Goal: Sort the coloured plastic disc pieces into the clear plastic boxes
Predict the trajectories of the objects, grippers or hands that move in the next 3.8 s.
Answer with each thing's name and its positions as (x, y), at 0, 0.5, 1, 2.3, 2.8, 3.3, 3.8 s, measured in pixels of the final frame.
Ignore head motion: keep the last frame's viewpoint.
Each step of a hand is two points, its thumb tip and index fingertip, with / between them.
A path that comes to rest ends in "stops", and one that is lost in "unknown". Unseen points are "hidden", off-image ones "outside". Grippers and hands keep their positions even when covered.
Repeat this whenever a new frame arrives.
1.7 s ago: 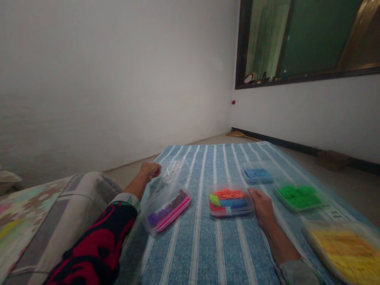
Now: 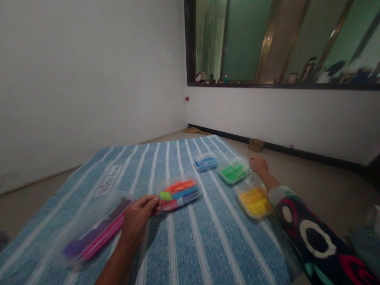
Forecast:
clear box of mixed-colour discs: (179, 195) (178, 195) (178, 195) (178, 197) (178, 197) (183, 202) (198, 209)
left hand: (160, 199)/(159, 200) (159, 200)/(157, 200) (158, 201)/(156, 201) (152, 202)/(151, 202) (155, 200)/(155, 197) (165, 206)/(166, 195) (167, 216)/(165, 205)

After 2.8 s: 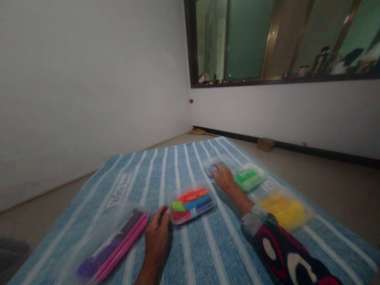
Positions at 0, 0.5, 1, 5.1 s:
clear box of mixed-colour discs: (192, 205) (198, 211) (214, 218) (204, 213)
left hand: (169, 210)/(168, 206) (179, 216)/(180, 204) (183, 229)/(180, 215) unknown
right hand: (212, 169)/(213, 165) (213, 197)/(211, 194) (227, 204)/(226, 198) (251, 171)/(254, 174)

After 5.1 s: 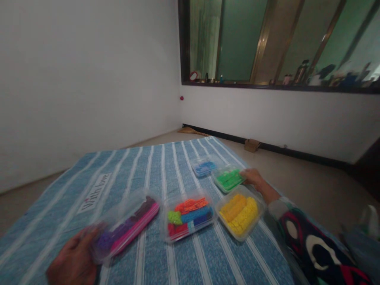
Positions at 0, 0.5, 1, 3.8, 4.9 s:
clear box of green discs: (229, 179) (219, 182) (220, 185) stops
clear plastic lid: hidden hidden hidden (134, 238) (199, 208)
right hand: (238, 173)/(241, 175) (230, 177)/(234, 180) (228, 178)/(227, 175) (165, 254)/(170, 230) (236, 219)/(231, 208)

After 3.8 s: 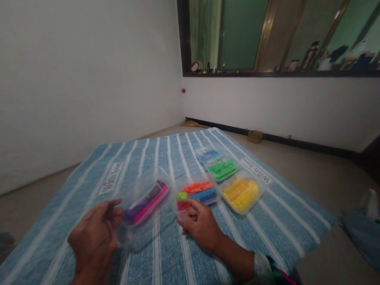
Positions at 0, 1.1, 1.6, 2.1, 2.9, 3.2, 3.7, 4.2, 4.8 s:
clear plastic lid: (148, 210) (202, 186) (187, 189) (191, 186) (197, 189) (217, 168) (205, 186) (227, 190) (272, 180)
left hand: (111, 203)/(114, 203) (172, 196)/(169, 204) (174, 198)/(173, 194) (180, 201)/(177, 199) (180, 198)/(176, 198) (176, 198)/(173, 198) (186, 201)/(180, 199) (196, 205)/(192, 201) (199, 207)/(196, 206)
right hand: (175, 221)/(178, 205) (235, 193)/(230, 184) (174, 216)/(182, 208) (193, 204)/(192, 201) (215, 204)/(211, 209) (250, 173)/(248, 171) (229, 181)/(230, 179) (253, 182)/(253, 187) (297, 197)/(293, 193)

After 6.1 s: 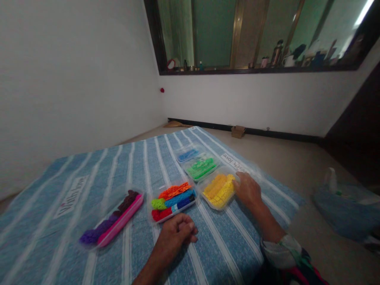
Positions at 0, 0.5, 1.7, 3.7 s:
clear plastic lid: (220, 187) (221, 186) (247, 174) hidden
left hand: (197, 222)/(193, 227) (211, 202)/(210, 212) (204, 213)/(203, 216) unknown
right hand: (236, 180)/(236, 175) (242, 184)/(243, 176) (231, 183)/(225, 181) (190, 158)/(187, 157)

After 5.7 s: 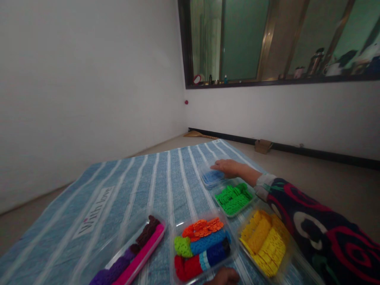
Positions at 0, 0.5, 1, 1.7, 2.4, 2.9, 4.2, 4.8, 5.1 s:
clear box of mixed-colour discs: (202, 247) (202, 247) (202, 247) (202, 247) (202, 247) (202, 247) (204, 249) (207, 245) (172, 240)
clear box of purple, brown and pink discs: (131, 256) (131, 256) (131, 256) (131, 256) (131, 256) (131, 256) (140, 249) (136, 254) (111, 255)
clear plastic lid: (214, 174) (213, 170) (217, 159) (301, 189) (311, 202) (307, 206) (312, 229) stops
right hand: (225, 173)/(212, 170) (226, 172)/(215, 170) (226, 159)/(222, 158) (301, 181)/(301, 177) (327, 198)/(330, 199) (317, 199)/(319, 201) (228, 277)/(230, 281) (222, 267)/(222, 273) (186, 242)/(191, 249)

